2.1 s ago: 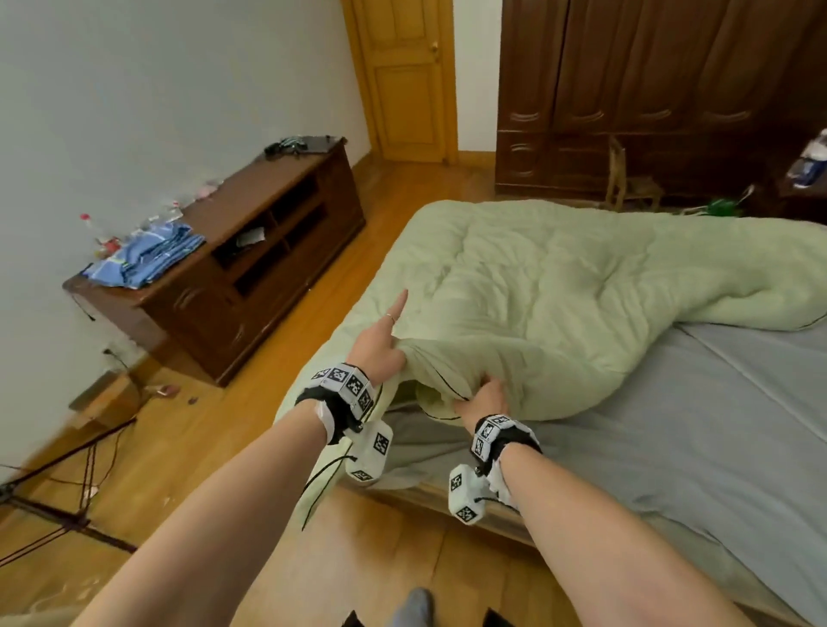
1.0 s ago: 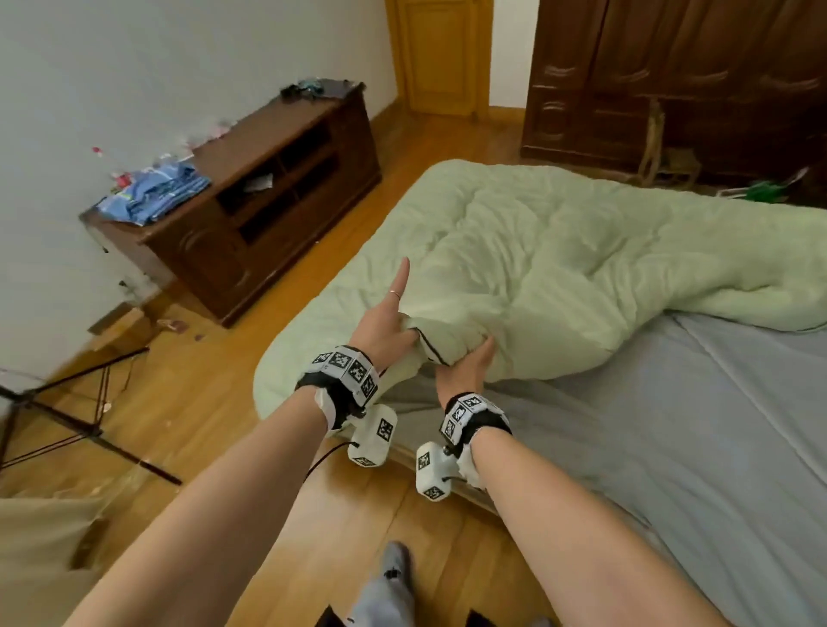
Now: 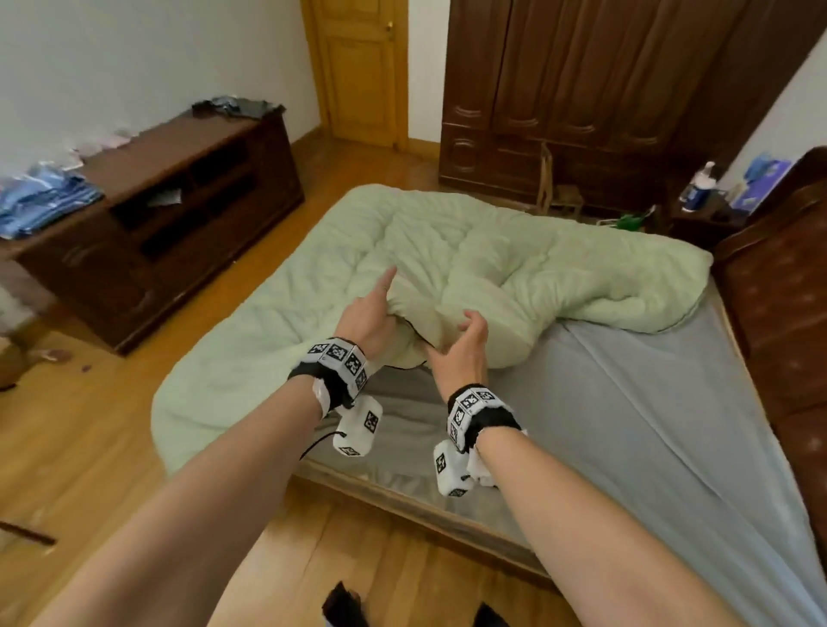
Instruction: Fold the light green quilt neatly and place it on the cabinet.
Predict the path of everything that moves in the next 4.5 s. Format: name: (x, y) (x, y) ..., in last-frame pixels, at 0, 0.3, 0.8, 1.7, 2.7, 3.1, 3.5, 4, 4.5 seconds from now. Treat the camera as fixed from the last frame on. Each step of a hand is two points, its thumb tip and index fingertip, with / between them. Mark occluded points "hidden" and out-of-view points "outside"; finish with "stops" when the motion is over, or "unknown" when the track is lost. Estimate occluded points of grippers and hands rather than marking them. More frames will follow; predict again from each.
light green quilt: (433, 271) (455, 269) (387, 237) (436, 330) (439, 322) (529, 343) (592, 369) (606, 405) (689, 446)
left hand: (386, 314)/(392, 265) (341, 302)/(336, 263) (304, 276)/(312, 244) (559, 442)/(562, 413) (576, 456)/(559, 376) (647, 415)/(656, 393) (557, 495)/(537, 411) outside outside
right hand: (415, 340)/(462, 311) (364, 355)/(400, 351) (409, 317)/(411, 299) (551, 426)/(575, 413) (665, 430)/(645, 412) (678, 449)/(703, 422) (636, 490)/(630, 474) outside outside

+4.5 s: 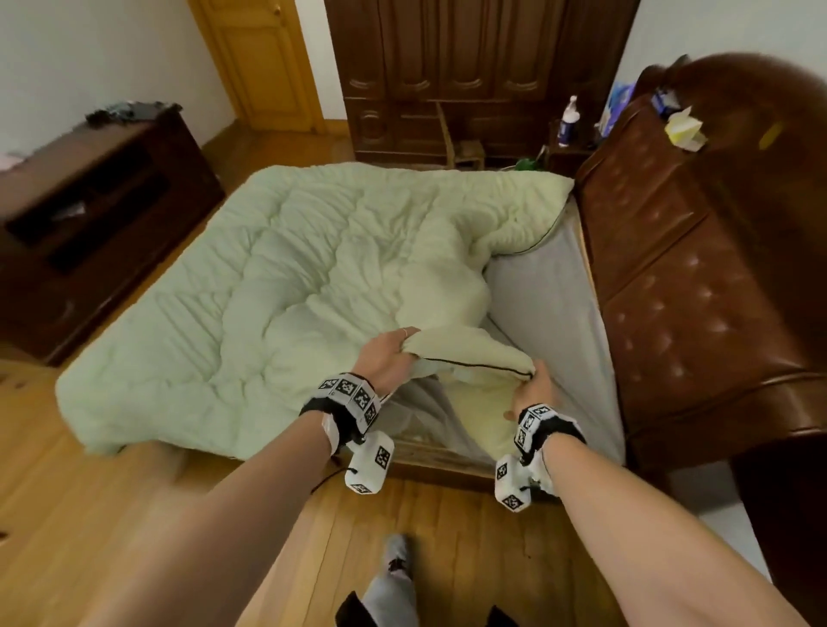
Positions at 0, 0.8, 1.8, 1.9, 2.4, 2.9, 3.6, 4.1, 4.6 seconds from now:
light green quilt: (336, 284) (458, 264) (403, 287) (403, 287) (403, 287) (403, 287) (118, 300) (407, 281) (407, 281)
left hand: (420, 353)/(432, 341) (664, 412)/(677, 386) (158, 409)/(164, 392) (78, 416)/(86, 400) outside (57, 388)/(54, 379) (12, 388)/(3, 400) outside outside
right hand: (529, 379)/(519, 370) (708, 412)/(687, 403) (251, 400)/(256, 379) (189, 405)/(198, 379) (36, 399)/(68, 369) (90, 387)/(119, 366) (37, 396)/(58, 393) outside outside

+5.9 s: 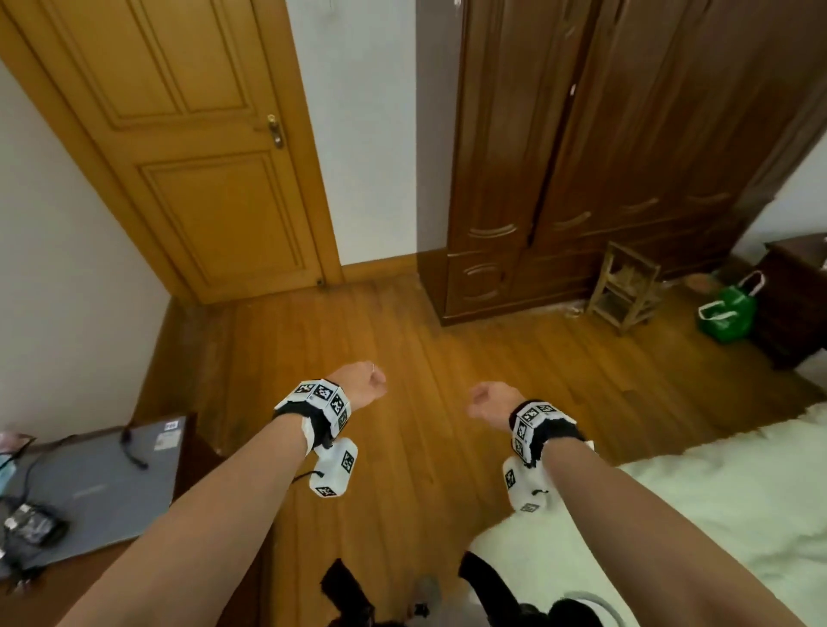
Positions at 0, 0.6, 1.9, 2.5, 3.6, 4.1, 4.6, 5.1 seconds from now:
light green quilt: (730, 517) (730, 517) (730, 517) (730, 517) outside outside outside outside
left hand: (387, 390)/(386, 383) (519, 210)/(521, 211) outside outside outside outside outside outside
right hand: (466, 414)/(467, 397) (556, 240)/(564, 242) outside outside outside outside outside outside

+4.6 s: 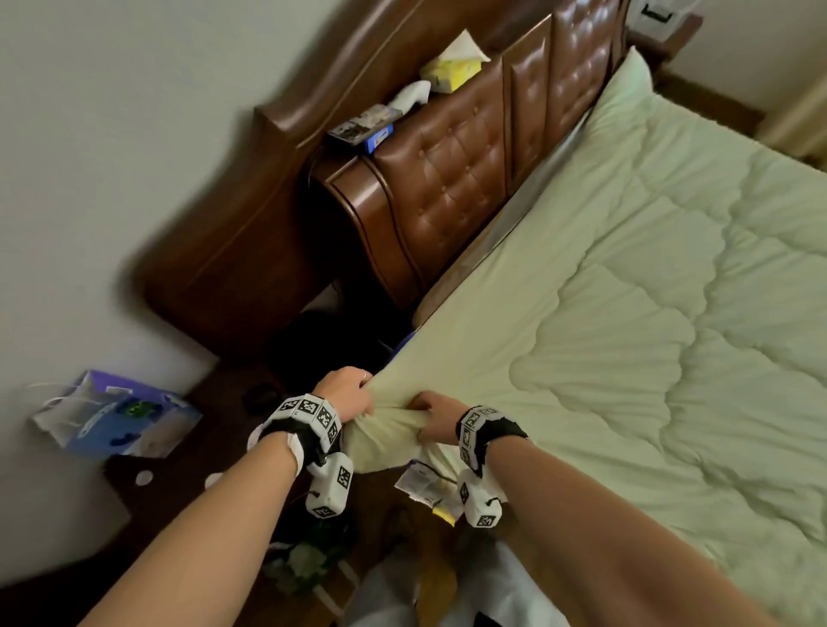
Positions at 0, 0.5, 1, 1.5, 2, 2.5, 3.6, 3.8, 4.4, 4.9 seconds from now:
light green quilt: (659, 330) (752, 376) outside outside outside outside outside outside outside outside
left hand: (373, 414)/(370, 403) (412, 378)/(406, 335) (551, 337)/(602, 314) outside outside outside outside outside outside outside
right hand: (420, 438)/(414, 408) (439, 459)/(451, 386) (626, 397)/(624, 391) outside outside outside outside outside outside outside

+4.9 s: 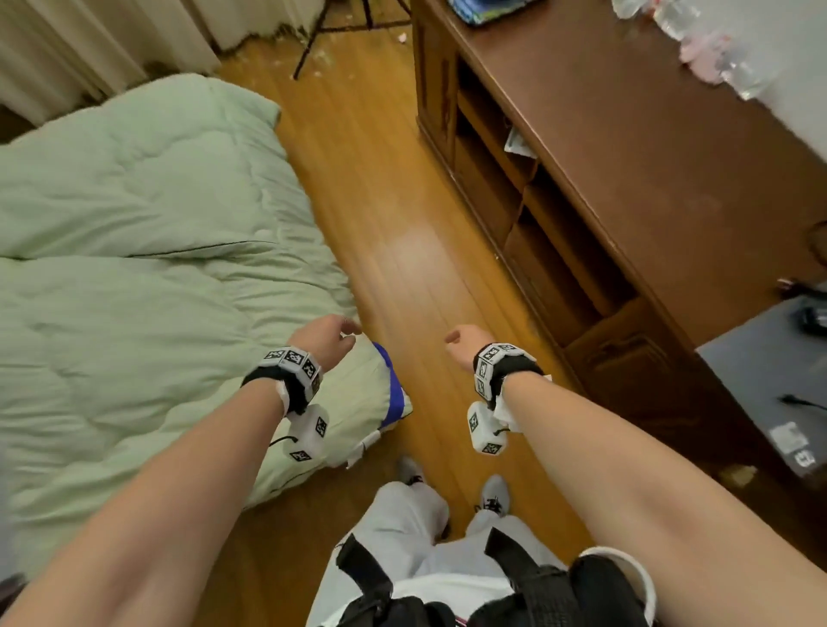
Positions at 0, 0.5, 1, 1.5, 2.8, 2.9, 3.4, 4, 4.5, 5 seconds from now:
light green quilt: (149, 284) (149, 284) (274, 379) (290, 313) (142, 345) stops
left hand: (351, 337)/(359, 332) (309, 405)/(292, 397) (315, 416)/(312, 405) (365, 348)/(366, 352) (210, 102)/(202, 107) (197, 80)/(189, 86) outside outside outside outside
right hand: (450, 345)/(448, 340) (352, 368)/(370, 353) (357, 378)/(384, 365) (414, 319)/(423, 317) (269, 51)/(262, 48) (262, 26)/(256, 26) outside outside outside outside

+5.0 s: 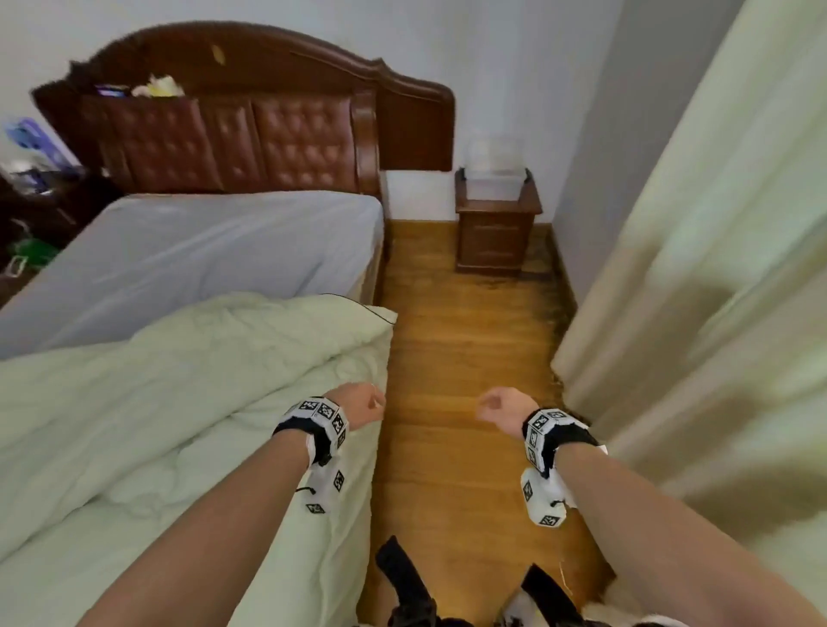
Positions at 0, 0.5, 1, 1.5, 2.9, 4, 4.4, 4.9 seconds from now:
light green quilt: (174, 433) (174, 433) (131, 400) (206, 402) (138, 426) outside (52, 565) (52, 565)
left hand: (382, 411)/(384, 403) (305, 344)/(303, 345) (264, 285)/(260, 288) (285, 325)/(282, 333) (184, 556)/outside outside outside outside
right hand: (476, 414)/(477, 404) (364, 297)/(367, 301) (304, 254)/(317, 257) (291, 286)/(311, 286) (187, 499)/(101, 526) outside outside outside

